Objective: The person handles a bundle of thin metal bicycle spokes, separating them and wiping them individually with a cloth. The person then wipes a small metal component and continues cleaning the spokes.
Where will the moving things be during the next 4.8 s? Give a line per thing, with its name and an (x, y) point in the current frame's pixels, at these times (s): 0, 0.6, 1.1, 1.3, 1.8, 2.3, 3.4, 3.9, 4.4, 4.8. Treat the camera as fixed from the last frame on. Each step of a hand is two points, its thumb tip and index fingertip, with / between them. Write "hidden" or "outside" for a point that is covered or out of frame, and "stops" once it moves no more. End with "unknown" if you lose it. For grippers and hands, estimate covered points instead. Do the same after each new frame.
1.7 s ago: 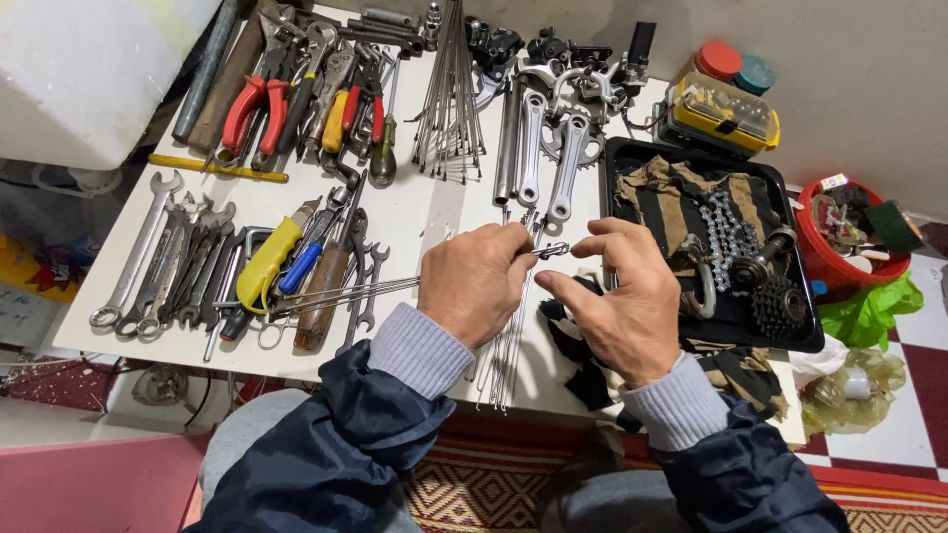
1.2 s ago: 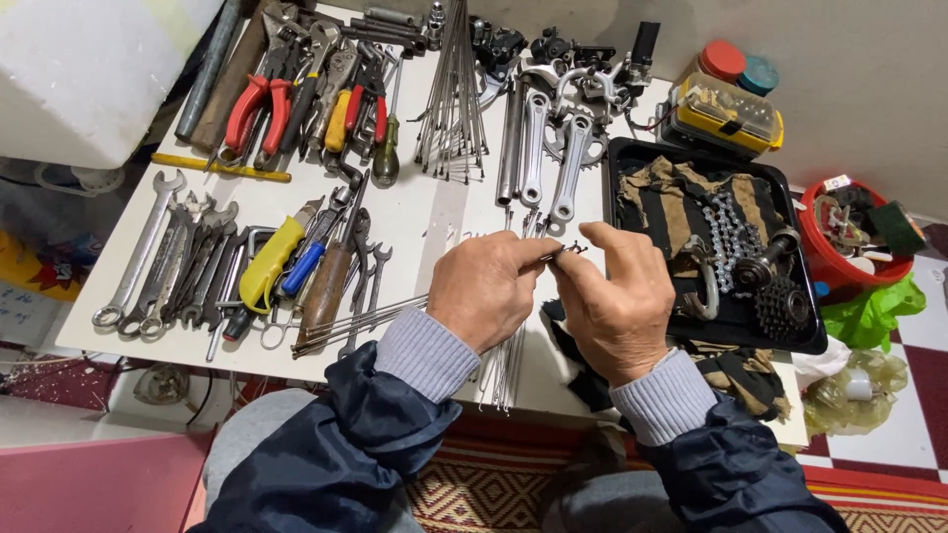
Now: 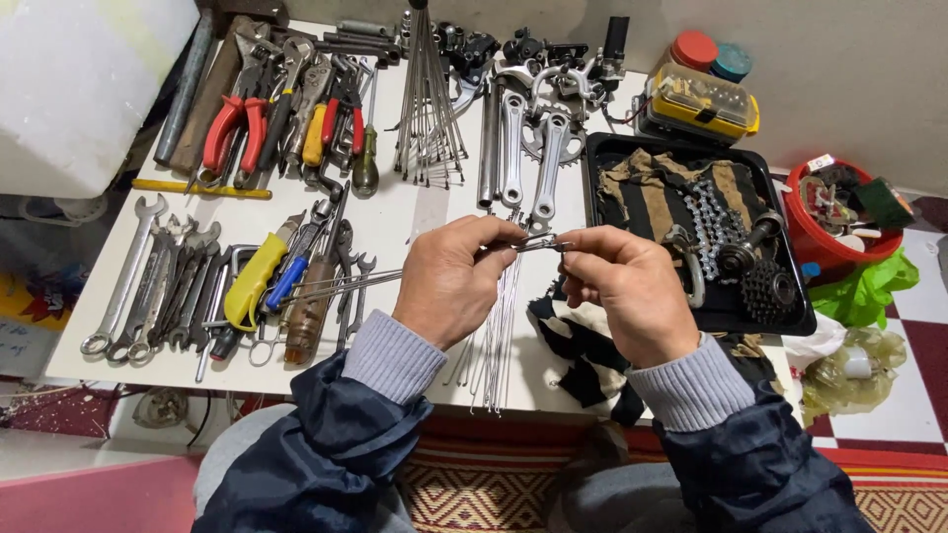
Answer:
bundle of thin metal spokes: (422, 271) (421, 272) (484, 194) (473, 236) (465, 267) (511, 307) (494, 300) (496, 303) (503, 316) (502, 316)
left hand: (510, 250)/(526, 234) (513, 259)/(525, 247) (537, 195)/(533, 198) (497, 167)/(515, 213) (473, 181)/(503, 244) (517, 252)/(482, 245) (502, 314)/(478, 306) (488, 351)/(481, 325) (492, 348)/(487, 307) (508, 352)/(487, 339)
right hand: (566, 258)/(560, 240) (625, 225)/(622, 205) (546, 278)/(548, 263) (479, 320)/(487, 276) (456, 300)/(457, 306) (515, 335)/(522, 357) (511, 297)/(521, 278) (484, 299)/(495, 306) (502, 323)/(508, 310) (568, 333)/(581, 291)

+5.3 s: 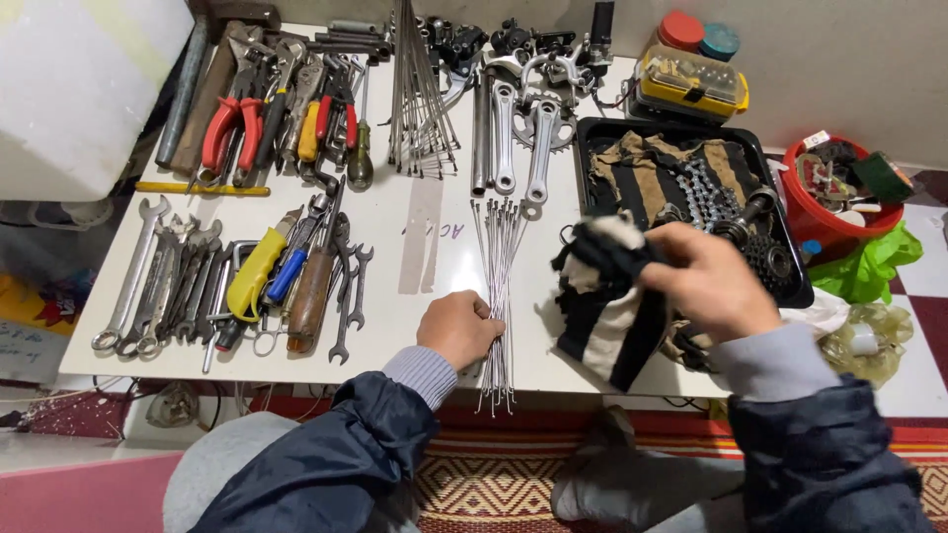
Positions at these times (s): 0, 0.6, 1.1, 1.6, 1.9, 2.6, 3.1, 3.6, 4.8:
bundle of thin metal spokes: (498, 301) (520, 307) (579, 311) (588, 316) stops
black and cream striped cloth: (610, 301) (730, 275) (747, 255) (766, 266) (796, 267) (791, 275) (772, 276) (715, 356) (659, 253)
single metal spoke: hidden hidden hidden hidden hidden (568, 315) (580, 309) (661, 212) (554, 190)
left hand: (501, 325)/(482, 319) (508, 317)/(504, 308) (563, 318)/(556, 312) (566, 316)/(553, 318) (560, 318)/(558, 325) (560, 330)/(561, 336) (575, 324)/(574, 323) (587, 304)/(603, 292) (536, 204)/(559, 244)
right hand: (643, 278)/(632, 239) (786, 239)/(761, 204) (819, 220)/(783, 178) (819, 223)/(796, 201) (864, 210)/(827, 177) (835, 209)/(809, 189) (797, 194)/(767, 182) (609, 260)/(609, 245) (681, 262)/(677, 167)

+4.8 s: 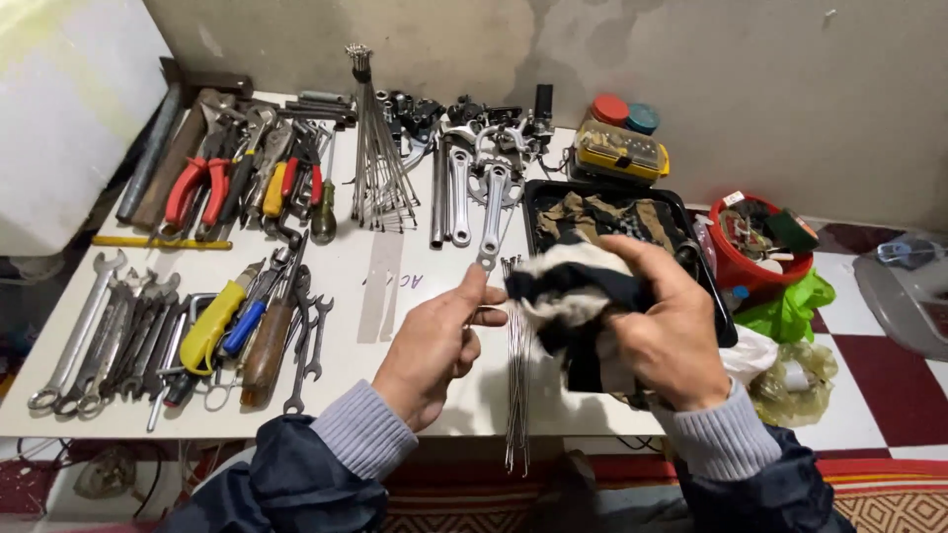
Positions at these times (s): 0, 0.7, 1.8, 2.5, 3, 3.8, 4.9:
black and cream striped cloth: (578, 308) (557, 315) (571, 252) (584, 278) (611, 265) (594, 281) (619, 254)
single metal spoke: (496, 252) (497, 305) (522, 306) (555, 299) (573, 296) (560, 299) (554, 297)
left hand: (477, 265)/(502, 299) (534, 312)/(510, 315) (505, 329)/(519, 324) (522, 333)/(539, 333) (528, 342)/(546, 346) (518, 335)/(537, 346) (513, 341)/(522, 349)
right hand: (609, 314)/(599, 234) (623, 258)/(596, 261) (593, 272)/(579, 232) (597, 261)/(618, 241) (622, 245)/(655, 214) (606, 258)/(618, 236) (636, 276)/(610, 231)

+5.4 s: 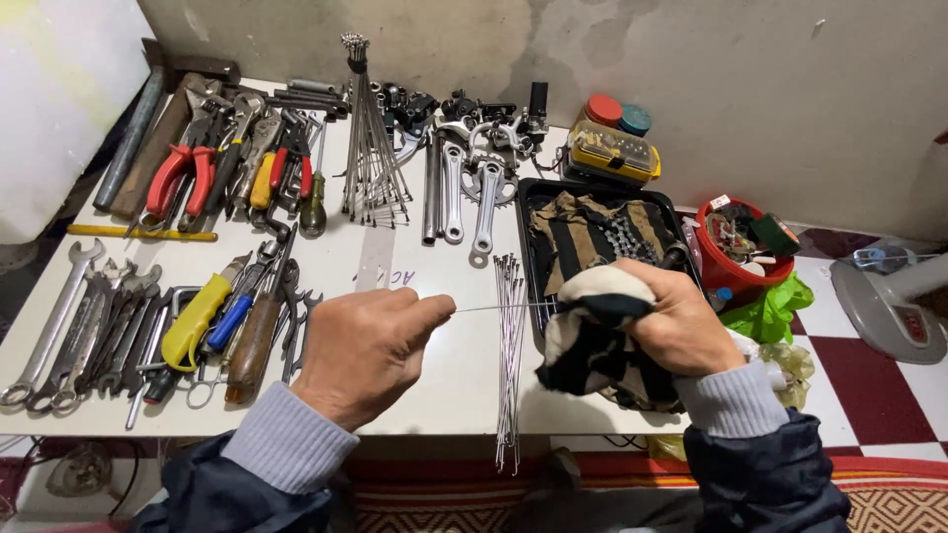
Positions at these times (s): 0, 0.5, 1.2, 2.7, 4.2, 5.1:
black and cream striped cloth: (600, 329) (614, 281) (582, 296) (588, 303) (529, 325) (568, 314)
single metal spoke: (518, 305) (524, 267) (544, 287) (538, 289) (554, 256) (538, 294)
left hand: (424, 309)/(448, 313) (451, 320)/(464, 321) (497, 333)/(505, 329) (465, 328)/(484, 319) (504, 327)/(511, 326) (491, 324)/(504, 318)
right hand: (581, 314)/(572, 293) (645, 240)/(647, 233) (599, 232)/(603, 232) (610, 244)/(612, 235) (518, 279)/(527, 274) (568, 266)/(580, 259)

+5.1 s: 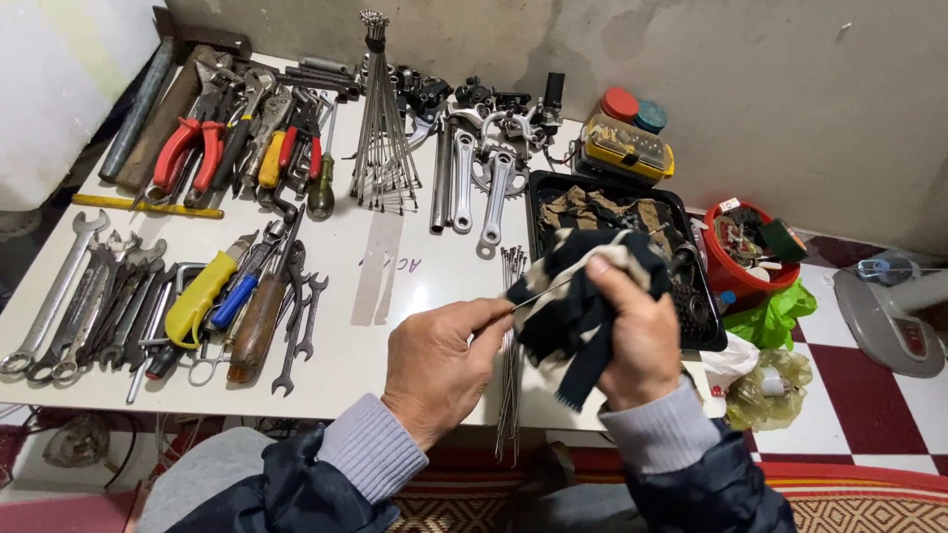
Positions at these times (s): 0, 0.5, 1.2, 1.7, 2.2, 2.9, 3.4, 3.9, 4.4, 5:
black and cream striped cloth: (581, 308) (622, 300) (568, 310) (548, 344) (583, 327) (582, 333) (673, 281) (589, 313) (644, 285) (650, 287)
single metal spoke: (551, 286) (552, 280) (539, 303) (506, 238) (565, 303) (658, 234) (604, 295) (635, 243) (597, 302) (589, 307)
left hand: (503, 313)/(516, 308) (483, 308)/(497, 307) (491, 277)/(509, 276) (532, 283)/(528, 272) (551, 312)/(563, 320) (529, 319)/(547, 319) (529, 348)/(538, 341) (537, 339)/(540, 339) (529, 362)/(528, 370) (515, 367)/(509, 365)
right hand: (583, 260)/(596, 253) (638, 247)/(647, 250) (570, 314)/(549, 292) (509, 323)/(505, 294) (567, 300)/(570, 279) (564, 295)/(574, 282) (697, 229)/(698, 221) (595, 278)/(594, 267) (678, 243)/(685, 227) (673, 244)/(679, 232)

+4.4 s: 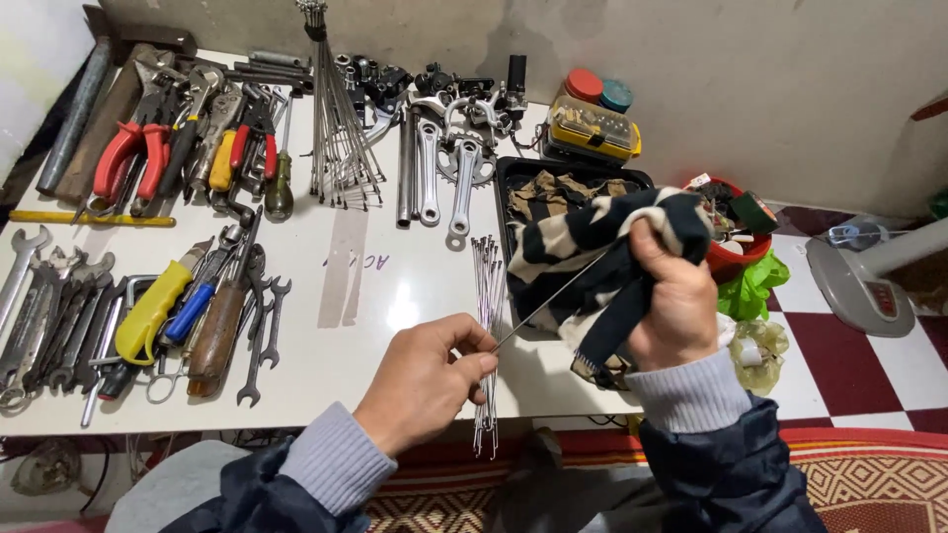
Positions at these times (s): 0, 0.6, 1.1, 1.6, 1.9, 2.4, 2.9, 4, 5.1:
black and cream striped cloth: (607, 269) (614, 271) (579, 300) (600, 311) (620, 289) (607, 301) (619, 303) (635, 310) (547, 331)
single metal spoke: (560, 290) (556, 296) (535, 255) (517, 296) (461, 279) (352, 324) (363, 317) (384, 310) (384, 310)
left hand: (495, 357)/(495, 364) (483, 362)/(477, 361) (468, 308)/(474, 319) (460, 313)/(459, 324) (432, 308)/(434, 320) (362, 320)/(362, 323) (363, 321)/(350, 312) (489, 357)/(465, 370) (519, 330)/(531, 323)
right hand: (639, 225)/(645, 208) (633, 226)/(640, 214) (591, 257)/(599, 244) (615, 254)/(616, 236) (619, 241)/(634, 223) (611, 251)/(622, 237) (625, 252)/(633, 241) (637, 264)/(641, 251) (526, 300)/(531, 285)

